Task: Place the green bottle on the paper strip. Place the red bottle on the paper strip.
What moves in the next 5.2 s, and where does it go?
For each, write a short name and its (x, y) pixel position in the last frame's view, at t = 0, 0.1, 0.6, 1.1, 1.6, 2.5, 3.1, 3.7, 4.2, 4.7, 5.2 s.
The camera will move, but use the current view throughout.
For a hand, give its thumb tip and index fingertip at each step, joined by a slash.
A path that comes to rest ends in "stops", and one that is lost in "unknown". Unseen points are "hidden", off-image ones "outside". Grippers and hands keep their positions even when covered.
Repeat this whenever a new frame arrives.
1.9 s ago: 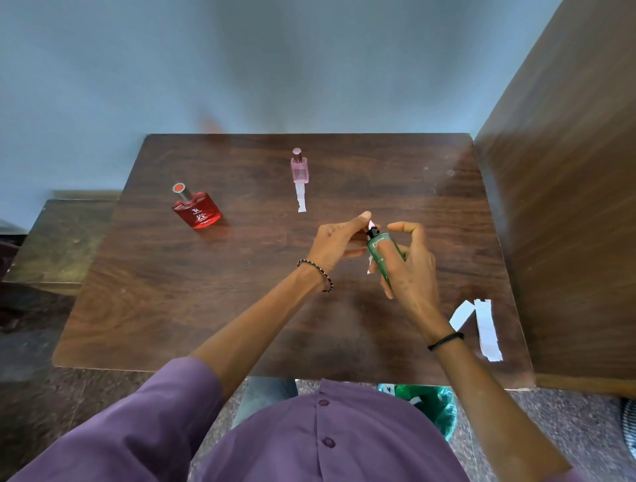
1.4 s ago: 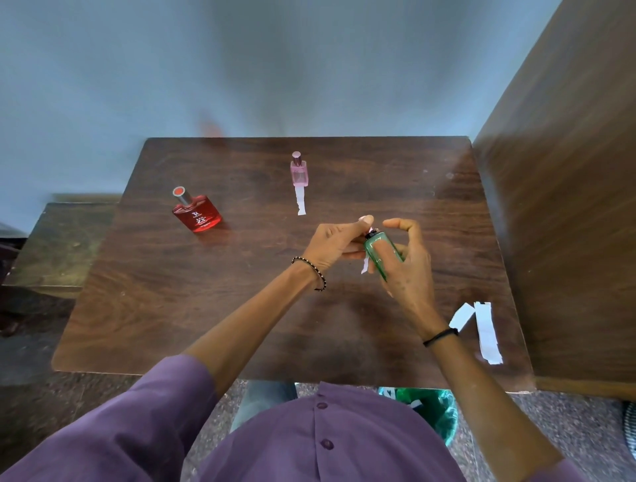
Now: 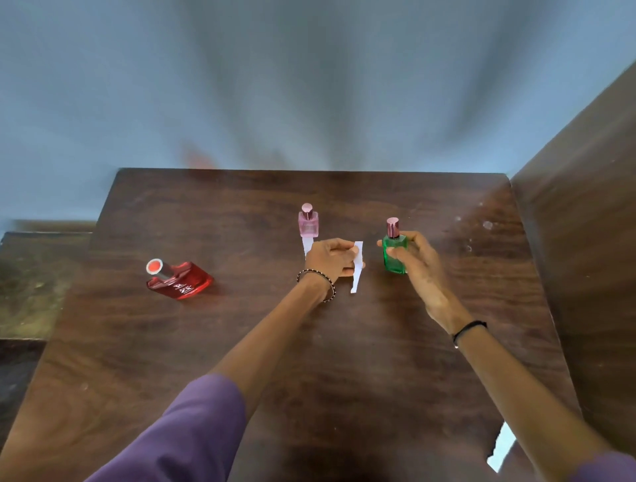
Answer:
green perfume bottle: (395, 253) (389, 243) (372, 217) (363, 219) stops
pink bottle cap: (393, 227) (388, 217) (381, 203) (369, 207) stops
white paper strip: (358, 266) (357, 260) (362, 254) stops
white paper strip: (502, 447) (502, 447) (502, 447) (502, 447) (502, 447) (502, 447) (502, 447) (502, 447) (502, 447) (513, 441) (525, 448)
left hand: (355, 252)/(355, 250) (354, 246)/(353, 244) (361, 234)/(359, 236) (357, 238)/(356, 246) (354, 242)/(354, 235) (351, 253)/(349, 236) (341, 330)/(342, 302) (431, 414)/(437, 404) (454, 426)/(459, 415) (459, 430)/(461, 418) (481, 448)/(486, 433)
right hand: (390, 249)/(388, 241) (384, 240)/(386, 230) (371, 224)/(372, 210) (363, 224)/(363, 213) (369, 233)/(370, 214) (371, 242)/(381, 219) (369, 318)/(378, 297) (454, 437)/(464, 414) (488, 464)/(495, 431) (506, 467)/(501, 461) (522, 448)/(522, 451)

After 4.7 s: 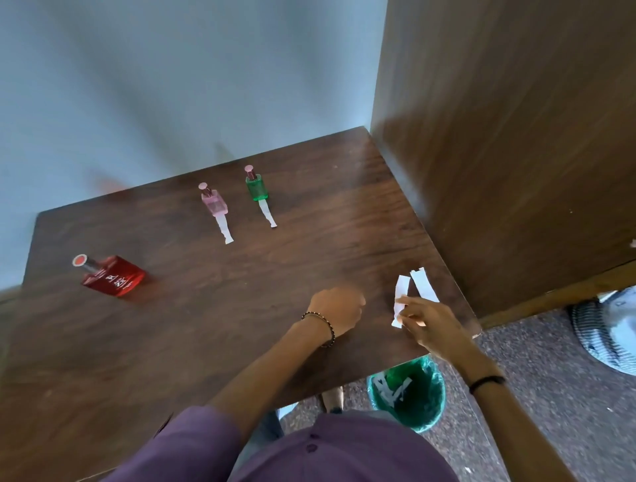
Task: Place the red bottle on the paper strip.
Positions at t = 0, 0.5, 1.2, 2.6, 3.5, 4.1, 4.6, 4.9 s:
red perfume bottle: (114, 276) (114, 276) (114, 276) (114, 276) (114, 276) (119, 276) (222, 269) (263, 277)
silver cap with red top: (84, 262) (84, 262) (84, 262) (84, 262) (84, 262) (89, 262) (190, 233) (221, 246)
white paper strip: hidden hidden (419, 275) (390, 279) (196, 285) (192, 305) (220, 301) (238, 279)
left hand: (358, 304)/(362, 299) (373, 309)/(380, 301) (374, 312)/(384, 304) (383, 297)/(385, 297) (204, 288)/(196, 280) (182, 296)/(188, 289) (209, 290)/(220, 281) (224, 249)/(242, 256)
right hand: (403, 322)/(402, 320) (403, 299)/(406, 303) (397, 302)/(405, 296) (395, 272)/(400, 277) (205, 279)/(194, 277) (109, 288)/(114, 270) (203, 273)/(207, 257) (240, 279)/(246, 262)

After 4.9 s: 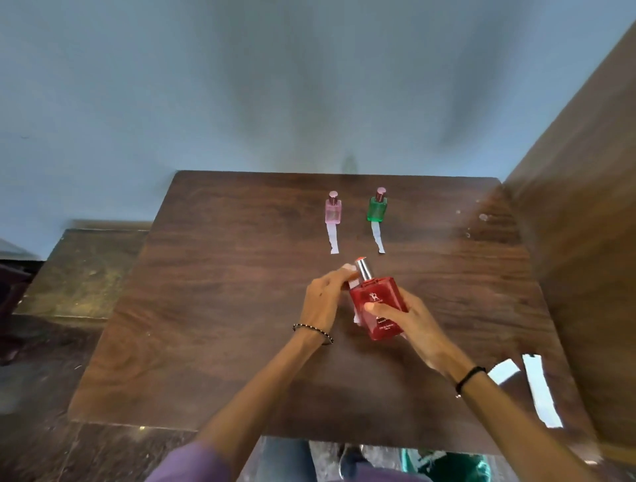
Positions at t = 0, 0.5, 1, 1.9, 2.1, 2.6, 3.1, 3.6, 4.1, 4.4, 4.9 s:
red perfume bottle: (380, 308) (396, 327) (404, 315) (410, 327) (410, 324) (437, 340) (423, 317) (416, 312) (420, 312) (425, 315) (444, 301)
silver cap with red top: (363, 268) (383, 285) (392, 283) (398, 283) (371, 267) (392, 274) (401, 274) (404, 273) (409, 275) (413, 274) (419, 268)
white paper strip: (355, 301) (363, 321) (377, 314) (380, 304) (357, 288) (382, 294) (397, 295) (400, 295) (405, 296) (410, 295) (418, 289)
left hand: (353, 267)/(363, 279) (388, 276)/(385, 299) (395, 274)/(394, 286) (401, 276)/(397, 302) (379, 251)/(365, 281) (398, 259)/(393, 273) (406, 259)/(401, 274) (409, 259)/(401, 275) (413, 260)/(405, 276) (417, 259)/(411, 274) (419, 253)/(416, 268)
right hand: (366, 305)/(366, 286) (380, 321)/(381, 307) (393, 317)/(407, 295) (397, 317)/(394, 306) (393, 322)/(407, 299) (429, 327)/(426, 281) (404, 317)/(415, 273) (401, 309)/(409, 270) (409, 308)/(416, 274) (414, 310)/(420, 272) (427, 303)/(441, 268)

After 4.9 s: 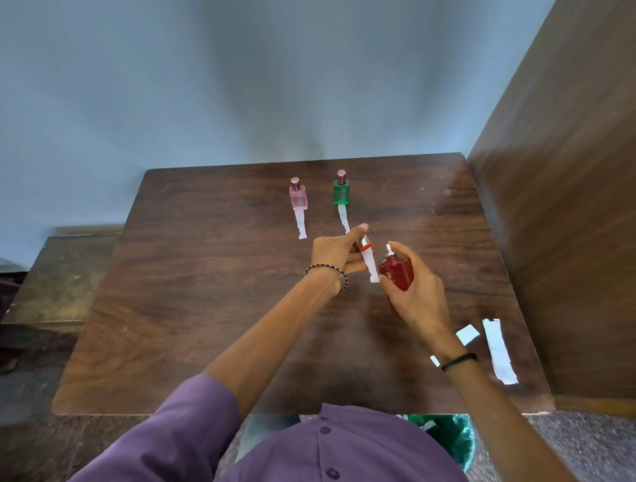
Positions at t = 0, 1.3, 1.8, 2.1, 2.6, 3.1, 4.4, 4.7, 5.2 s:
red perfume bottle: (396, 273) (423, 285) (409, 280) (394, 276) (397, 276) (398, 275) (396, 286) (391, 281) (393, 262)
silver cap with red top: (364, 242) (369, 240) (373, 238) (375, 237) (374, 239) (375, 237) (387, 241) (384, 238) (383, 223)
white paper strip: (371, 263) (373, 261) (376, 261) (380, 255) (379, 259) (380, 256) hidden hidden (376, 236)
left hand: (370, 230)/(368, 244) (374, 226)/(372, 239) (378, 224)/(375, 239) (382, 222)/(379, 237) (380, 225)/(379, 239) (382, 224)/(380, 239) (395, 235)/(393, 246) (394, 231)/(388, 254) (372, 218)/(379, 228)
right hand: (380, 276)/(392, 242) (425, 267)/(407, 227) (398, 275)/(391, 238) (382, 275)/(384, 239) (382, 272)/(387, 241) (384, 273)/(386, 243) (399, 248)/(409, 254) (397, 245)/(406, 249) (393, 231)/(395, 237)

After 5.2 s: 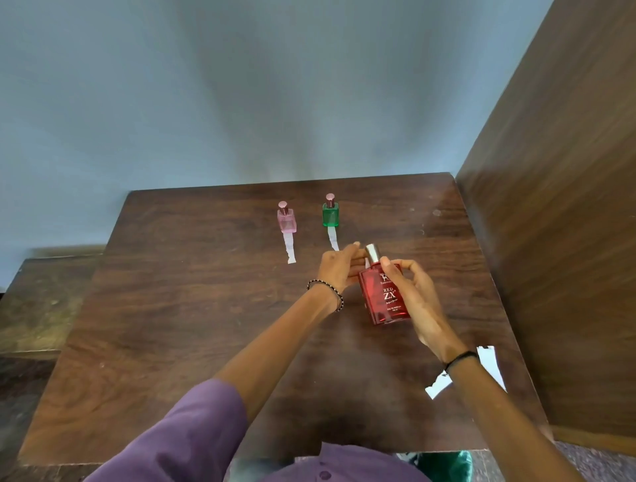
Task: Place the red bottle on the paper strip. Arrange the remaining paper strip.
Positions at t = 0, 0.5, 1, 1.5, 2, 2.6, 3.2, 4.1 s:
red perfume bottle: (385, 293) (394, 252) (380, 207) (375, 207) stops
silver cap with red top: (373, 253) (390, 216) (390, 187) (380, 189) stops
white paper strip: (367, 264) (360, 250) (371, 241) stops
white paper strip: (440, 384) (440, 384) (440, 384) (440, 384) (440, 384) (440, 384) (458, 370) (453, 376)
left hand: (362, 245)/(369, 257) (352, 250)/(359, 237) (367, 237)/(361, 232) (367, 230)/(361, 229) (368, 238)/(364, 242) (413, 319)/(407, 323) (460, 384)/(439, 362) (441, 376)/(444, 378)
right hand: (383, 262)/(386, 265) (391, 247)/(393, 240) (377, 211)/(384, 195) (374, 214)/(376, 198) (390, 232)/(402, 212) (428, 303)/(430, 290) (498, 378)/(506, 365) (459, 366)/(472, 345)

